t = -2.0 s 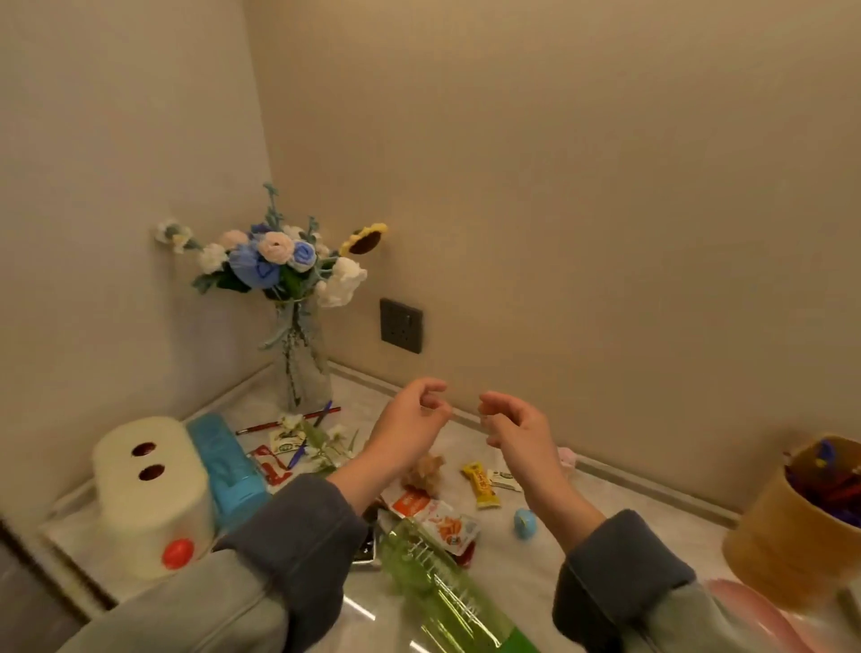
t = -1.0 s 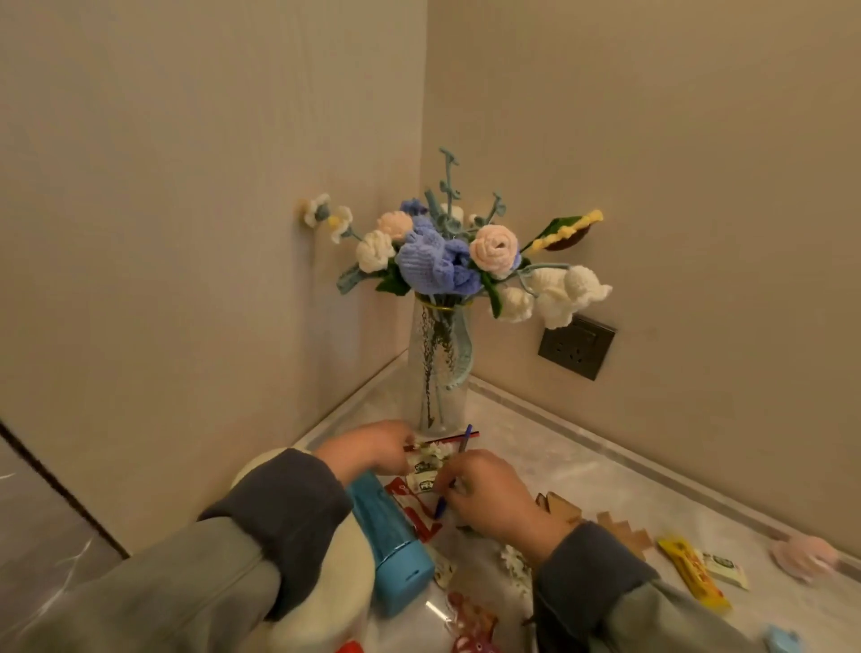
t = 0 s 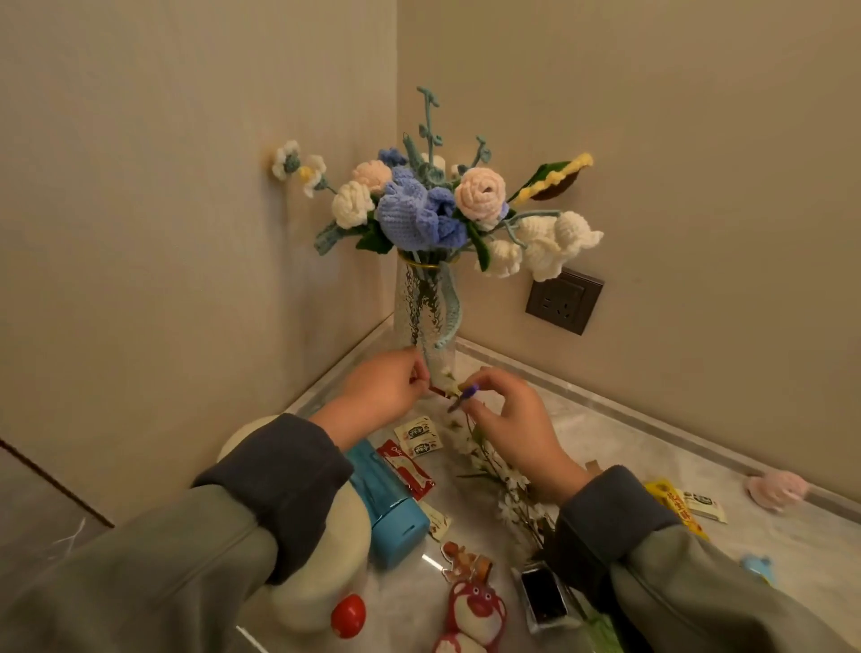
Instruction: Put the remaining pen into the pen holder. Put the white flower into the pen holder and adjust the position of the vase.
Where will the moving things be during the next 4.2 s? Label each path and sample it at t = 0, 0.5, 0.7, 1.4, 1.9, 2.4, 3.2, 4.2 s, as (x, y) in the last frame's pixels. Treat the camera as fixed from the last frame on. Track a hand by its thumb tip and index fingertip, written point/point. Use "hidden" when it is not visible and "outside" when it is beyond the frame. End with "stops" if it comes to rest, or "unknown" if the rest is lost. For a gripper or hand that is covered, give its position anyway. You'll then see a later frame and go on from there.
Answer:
red pencil: (439, 392) (557, 437) (658, 482) outside outside hidden hidden hidden
blue ballpoint pen: (463, 399) (591, 425) (701, 464) outside outside hidden hidden hidden
left hand: (426, 379)/(426, 378) (574, 376)/(583, 380) (689, 403)/(710, 401) outside outside outside outside (514, 514)/(512, 498)
right hand: (464, 399)/(460, 392) (597, 394)/(595, 373) (709, 428)/(707, 402) outside outside outside outside (563, 533)/(540, 526)

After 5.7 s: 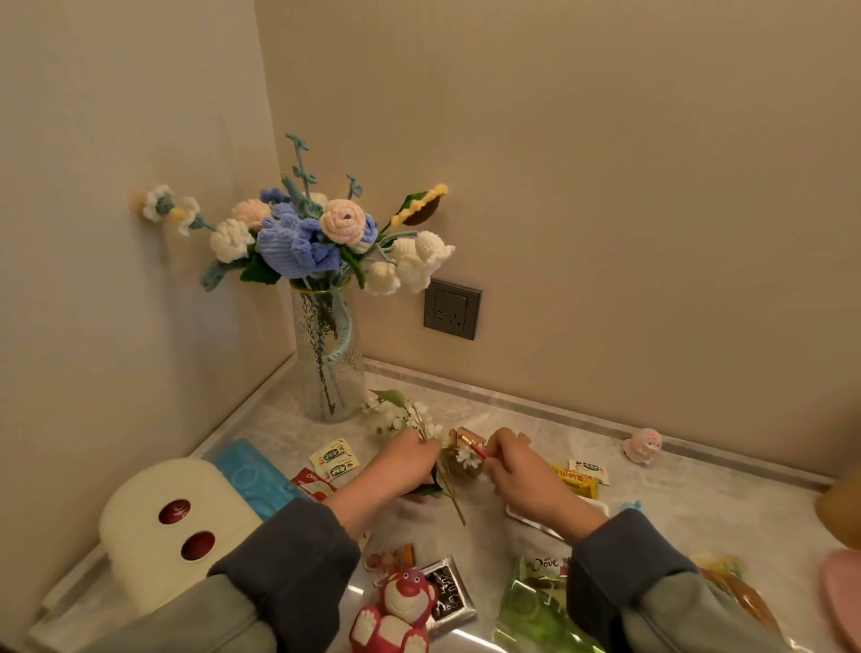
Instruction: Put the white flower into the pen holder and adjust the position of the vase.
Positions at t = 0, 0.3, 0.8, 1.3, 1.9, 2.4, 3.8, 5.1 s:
second red pencil: (482, 454) (568, 476) (667, 498) outside outside hidden hidden hidden
tall white flower sprig: (410, 424) (448, 370) (597, 344) outside outside outside outside outside
branched white flower sprig: (455, 451) (493, 365) (639, 344) outside outside outside outside outside
left hand: (435, 437)/(431, 452) (471, 404)/(467, 407) (621, 378)/(621, 379) outside outside outside outside outside
right hand: (487, 457)/(487, 457) (534, 406)/(521, 416) (650, 413)/(640, 414) outside outside outside outside outside

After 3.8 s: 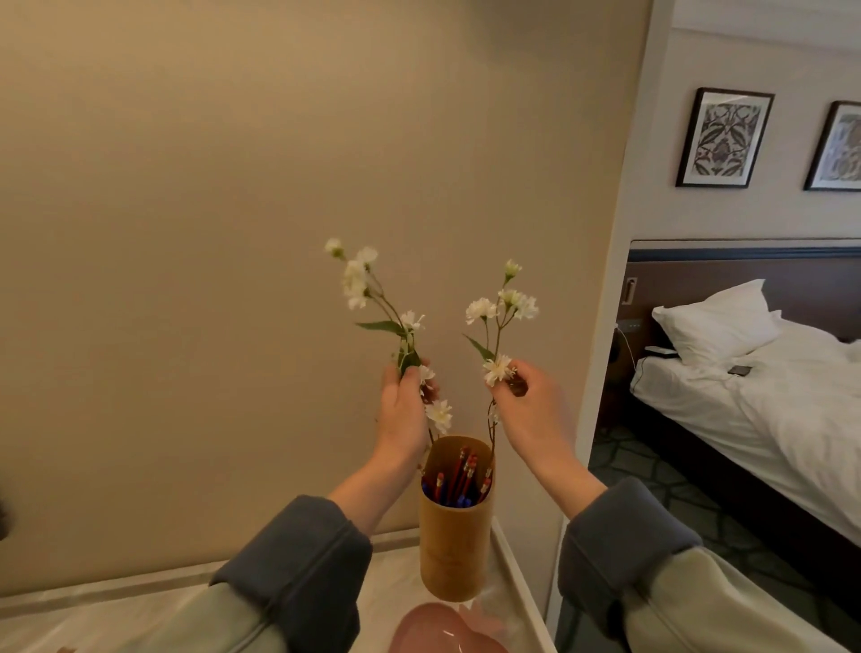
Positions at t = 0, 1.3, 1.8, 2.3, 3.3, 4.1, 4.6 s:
tall white flower sprig: (401, 337) (48, 439) stops
branched white flower sprig: (498, 353) (117, 456) stops
bamboo pen holder: (455, 528) (455, 528) (456, 531) (427, 536) (185, 567) (95, 594) (86, 565)
left hand: (410, 366)/(427, 359) (420, 438)/(405, 430) (426, 503)/(413, 482) (402, 521)/(385, 500) (147, 551)/(122, 529) (64, 577)/(42, 560) outside
right hand: (489, 371)/(487, 379) (483, 477)/(502, 450) (439, 546)/(481, 485) (401, 548)/(443, 483) (132, 592)/(211, 489) (29, 619)/(140, 520) outside

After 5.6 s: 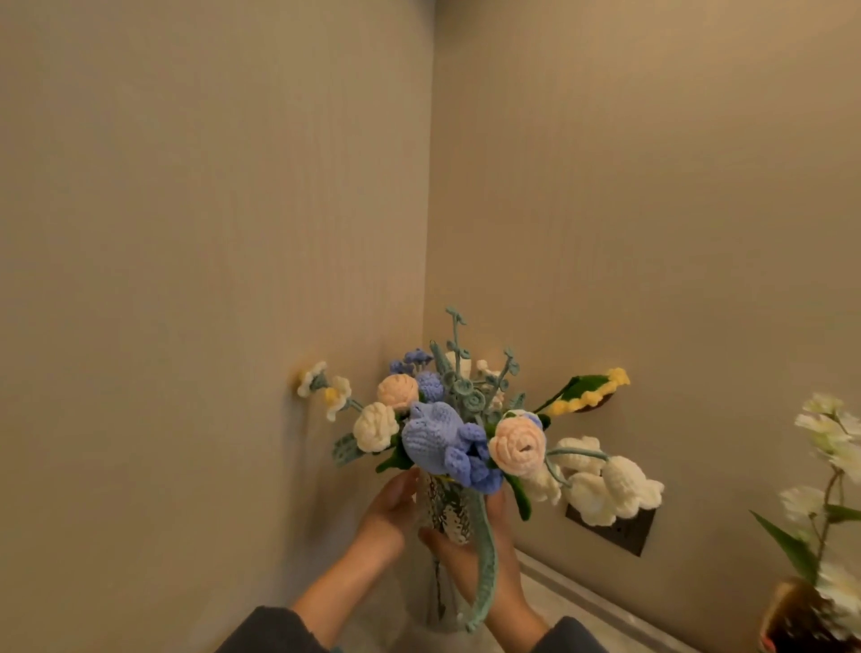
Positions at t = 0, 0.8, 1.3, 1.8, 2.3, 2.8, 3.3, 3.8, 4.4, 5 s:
glass vase of crocheted flowers: (447, 545) (521, 565) outside hidden hidden outside outside outside outside outside
left hand: (416, 500)/(418, 482) (484, 500)/(497, 471) outside unknown
right hand: (414, 526)/(453, 466) (485, 553)/(521, 480) outside unknown

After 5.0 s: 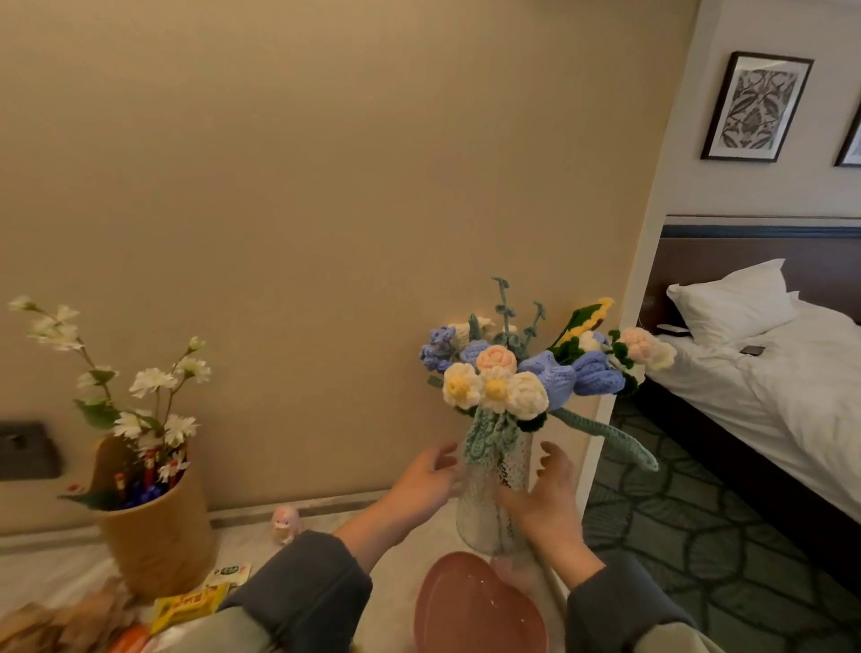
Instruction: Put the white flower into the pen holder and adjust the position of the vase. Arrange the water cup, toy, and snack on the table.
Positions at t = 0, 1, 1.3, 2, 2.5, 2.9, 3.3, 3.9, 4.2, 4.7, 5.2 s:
bamboo pen holder: (152, 528) (152, 528) (151, 530) outside outside outside outside outside stops
left hand: (463, 461)/(459, 441) (62, 497)/(62, 482) (118, 509)/(114, 477) outside outside outside outside outside outside outside outside
right hand: (487, 483)/(538, 448) (148, 526)/(213, 448) (101, 538)/(176, 450) outside outside outside outside outside outside outside outside

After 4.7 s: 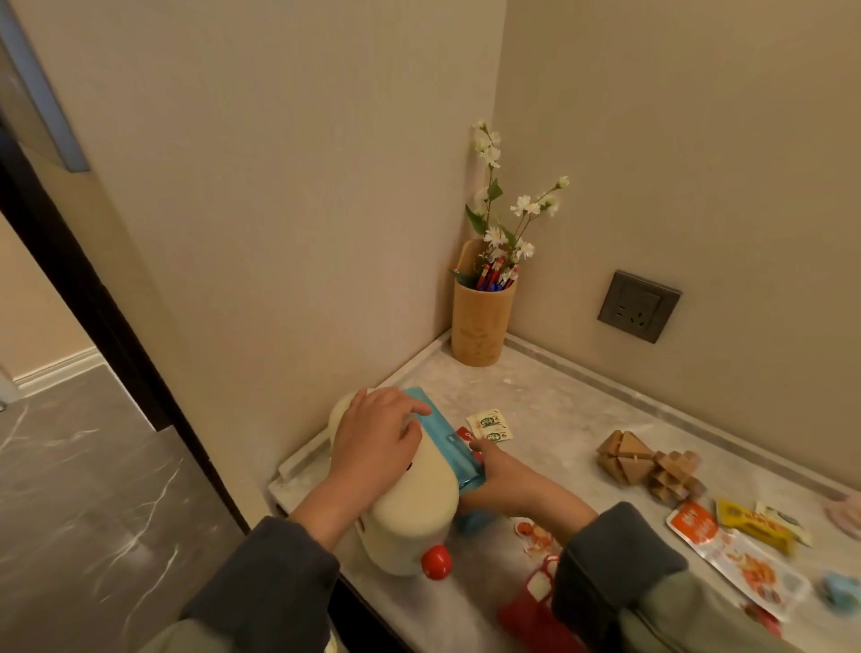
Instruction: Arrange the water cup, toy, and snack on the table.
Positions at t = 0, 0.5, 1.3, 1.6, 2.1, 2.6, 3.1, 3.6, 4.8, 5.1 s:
blue water bottle: (445, 444) (473, 451) (549, 358) (540, 335) (534, 320) (530, 316) stops
green water bottle: hidden hidden hidden hidden hidden hidden hidden (708, 638) outside outside
left hand: (414, 415)/(432, 405) (454, 429)/(476, 408) (571, 375)/(545, 328) (553, 357)/(529, 312) (509, 353)/(508, 332) (511, 358)/(505, 336) (512, 352)/(505, 338) (618, 360)/(612, 349) outside outside
right hand: (449, 505)/(465, 444) (475, 447)/(483, 443) (556, 338)/(588, 322) (534, 341)/(553, 302) (525, 327)/(546, 293) (520, 321)/(542, 289) (531, 328)/(565, 298) (651, 359)/(654, 345) outside outside

